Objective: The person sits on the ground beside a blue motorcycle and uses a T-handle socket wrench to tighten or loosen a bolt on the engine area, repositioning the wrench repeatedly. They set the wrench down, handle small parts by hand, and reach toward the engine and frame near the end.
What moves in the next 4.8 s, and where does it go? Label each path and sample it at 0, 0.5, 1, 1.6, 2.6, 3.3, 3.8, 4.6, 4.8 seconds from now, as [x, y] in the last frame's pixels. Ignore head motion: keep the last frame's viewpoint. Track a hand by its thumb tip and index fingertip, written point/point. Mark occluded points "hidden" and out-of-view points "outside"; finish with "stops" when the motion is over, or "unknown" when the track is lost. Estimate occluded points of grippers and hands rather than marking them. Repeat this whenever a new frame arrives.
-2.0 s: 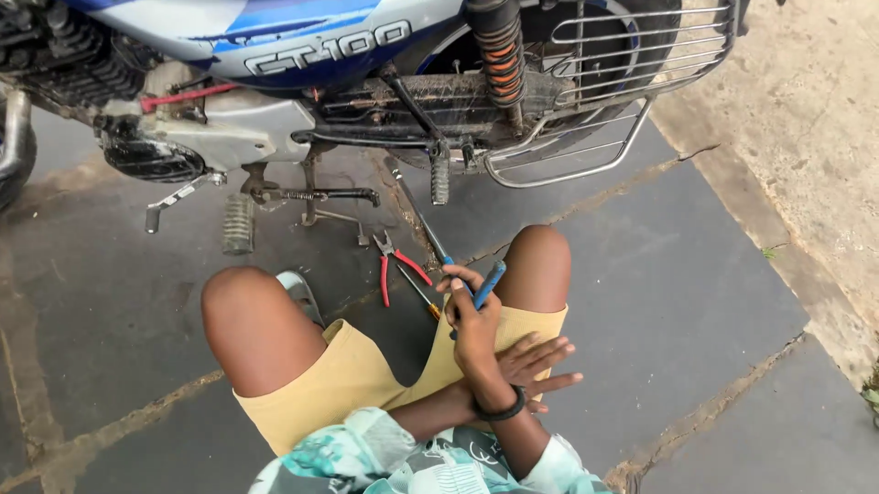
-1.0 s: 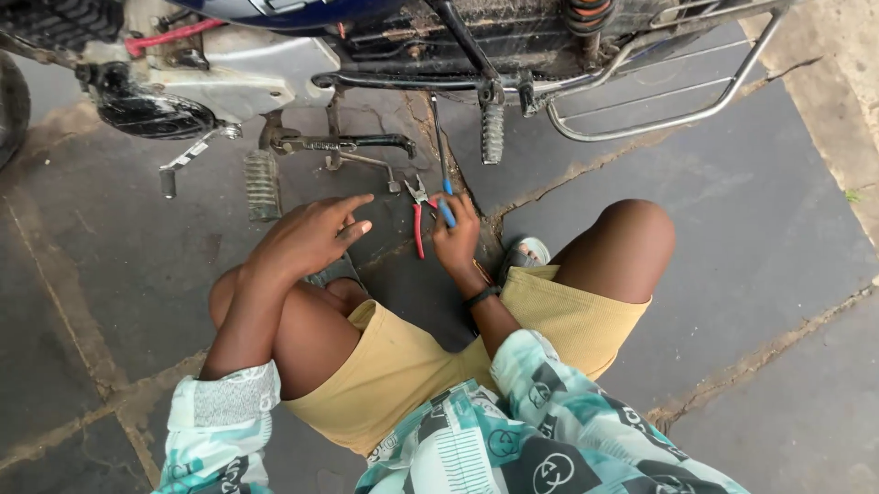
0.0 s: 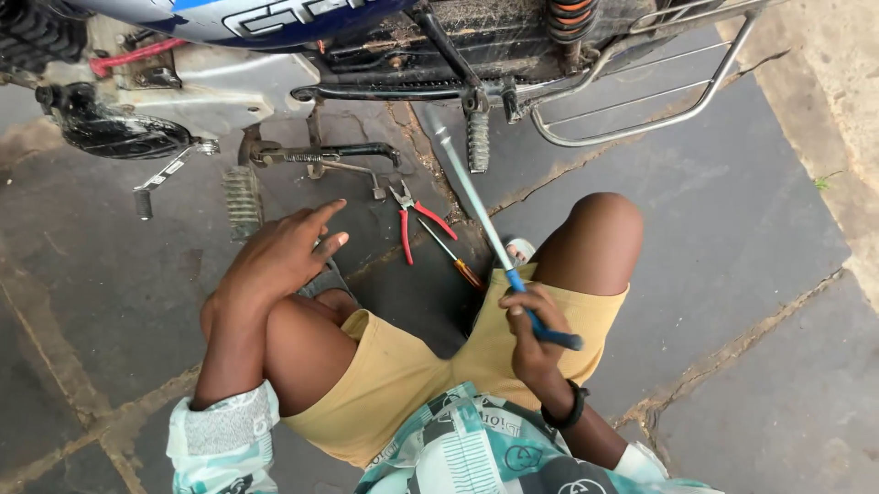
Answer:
blue T-handle socket wrench: [497, 250] [520, 150] [505, 130] [552, 141] [549, 103] [540, 100] [520, 104] [414, 257] [410, 296]
left hand: [343, 237]/[336, 198] [347, 229]/[342, 192] [347, 230]/[343, 195] [338, 225]/[330, 193] [357, 212]/[350, 183] [362, 213]/[353, 186] [365, 210]/[358, 183] [339, 195]/[332, 187] [144, 112]/[140, 104]
right hand: [514, 306]/[506, 303] [517, 177]/[511, 174] [508, 175]/[499, 174] [546, 190]/[536, 186] [545, 155]/[538, 147] [535, 150]/[529, 128] [522, 161]/[508, 133] [449, 261]/[438, 254] [439, 292]/[430, 288]

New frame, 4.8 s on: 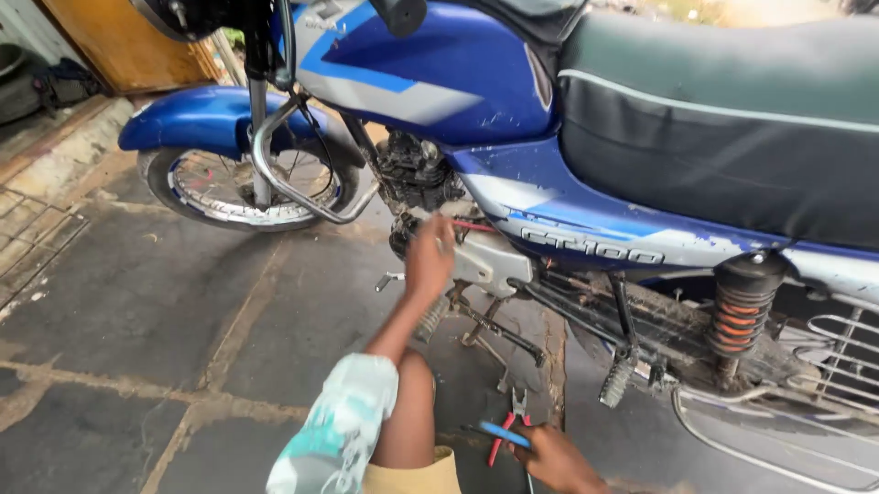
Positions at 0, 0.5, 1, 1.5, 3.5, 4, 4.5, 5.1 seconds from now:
blue T-handle socket wrench: [492, 435] [484, 433] [484, 422] [475, 424] [476, 407] [480, 405] [490, 411] [523, 365]
left hand: [449, 226]/[448, 222] [423, 149]/[411, 139] [413, 133]/[408, 136] [408, 138]/[407, 137] unknown
right hand: [517, 449]/[511, 441] [499, 450]/[503, 445] [499, 436]/[497, 428] [489, 435]/[483, 430] [490, 424]/[488, 416] [492, 420]/[492, 416] [498, 424]/[493, 419] [582, 337]/[539, 363]

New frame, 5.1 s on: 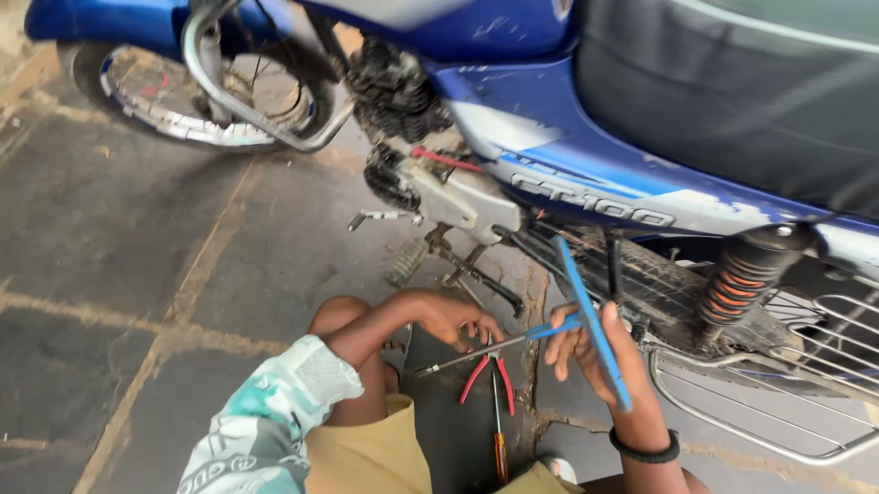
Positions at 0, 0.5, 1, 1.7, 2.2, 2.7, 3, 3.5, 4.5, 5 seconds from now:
blue T-handle socket wrench: [532, 335] [585, 328] [584, 281] [509, 257] [448, 233] [442, 253] [439, 267] [448, 249] [430, 302] [429, 294]
left hand: [466, 356]/[495, 342] [502, 355]/[500, 352] [520, 311]/[508, 312] [507, 305]/[512, 306] [489, 306]/[493, 314] [465, 330]/[475, 307] [435, 226]/[446, 211] [359, 203]/[362, 193] [431, 278]/[427, 275] [396, 310]/[400, 316]
right hand: [603, 312]/[549, 334] [615, 324]/[610, 317] [604, 277]/[600, 272] [496, 292]/[502, 262] [477, 303]/[479, 283] [481, 317]/[484, 309] [477, 311]/[477, 323] [495, 288]/[505, 292] [488, 332]/[487, 329] [421, 303]/[423, 282]

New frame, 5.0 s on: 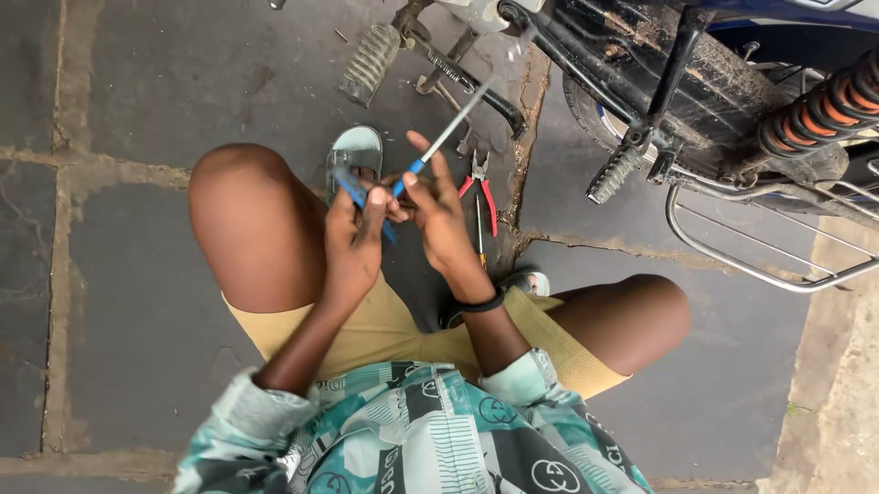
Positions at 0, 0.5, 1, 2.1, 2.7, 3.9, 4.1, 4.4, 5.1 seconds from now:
blue T-handle socket wrench: [423, 161] [405, 140] [404, 141] [409, 147] [402, 143] [408, 145] [393, 143] [431, 160] [439, 178]
left hand: [382, 191]/[387, 196] [365, 196]/[375, 200] [365, 192]/[375, 195] [363, 203]/[337, 183] [355, 187]/[395, 187] [389, 203]/[404, 193] [365, 184]/[367, 178] [406, 193]/[416, 191] [425, 217]/[433, 207]
right hand: [412, 173]/[408, 140] [389, 170]/[389, 146] [390, 167]/[389, 145] [378, 220]/[383, 205] [426, 198]/[418, 184] [464, 190]/[452, 180] [463, 190]/[450, 180] [459, 193]/[447, 183] [454, 197]/[447, 186]

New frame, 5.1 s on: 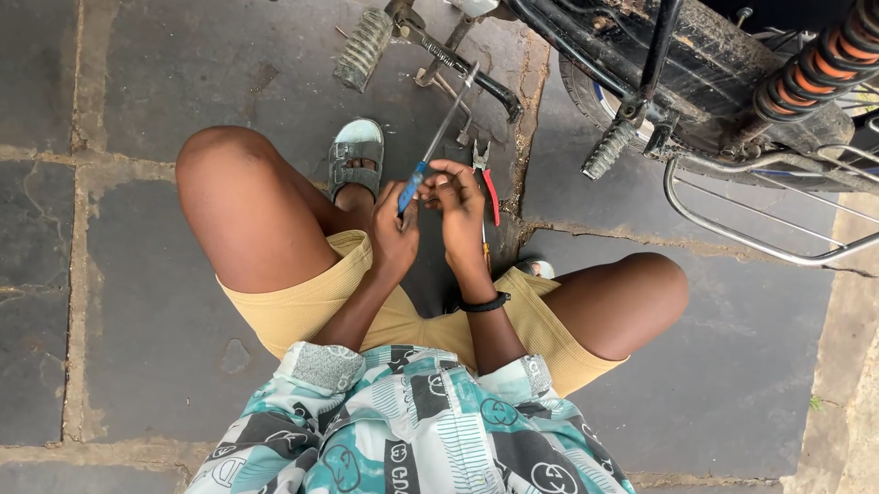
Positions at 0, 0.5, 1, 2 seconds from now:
blue T-handle socket wrench: [426, 159] [382, 135] [401, 135] [402, 146]
left hand: [414, 198]/[421, 188] [391, 188]/[398, 189] [396, 189]/[403, 189] [397, 201]/[411, 179]
right hand: [441, 177]/[434, 167] [432, 182]/[424, 171] [430, 182]/[421, 171] [498, 147]/[485, 135]

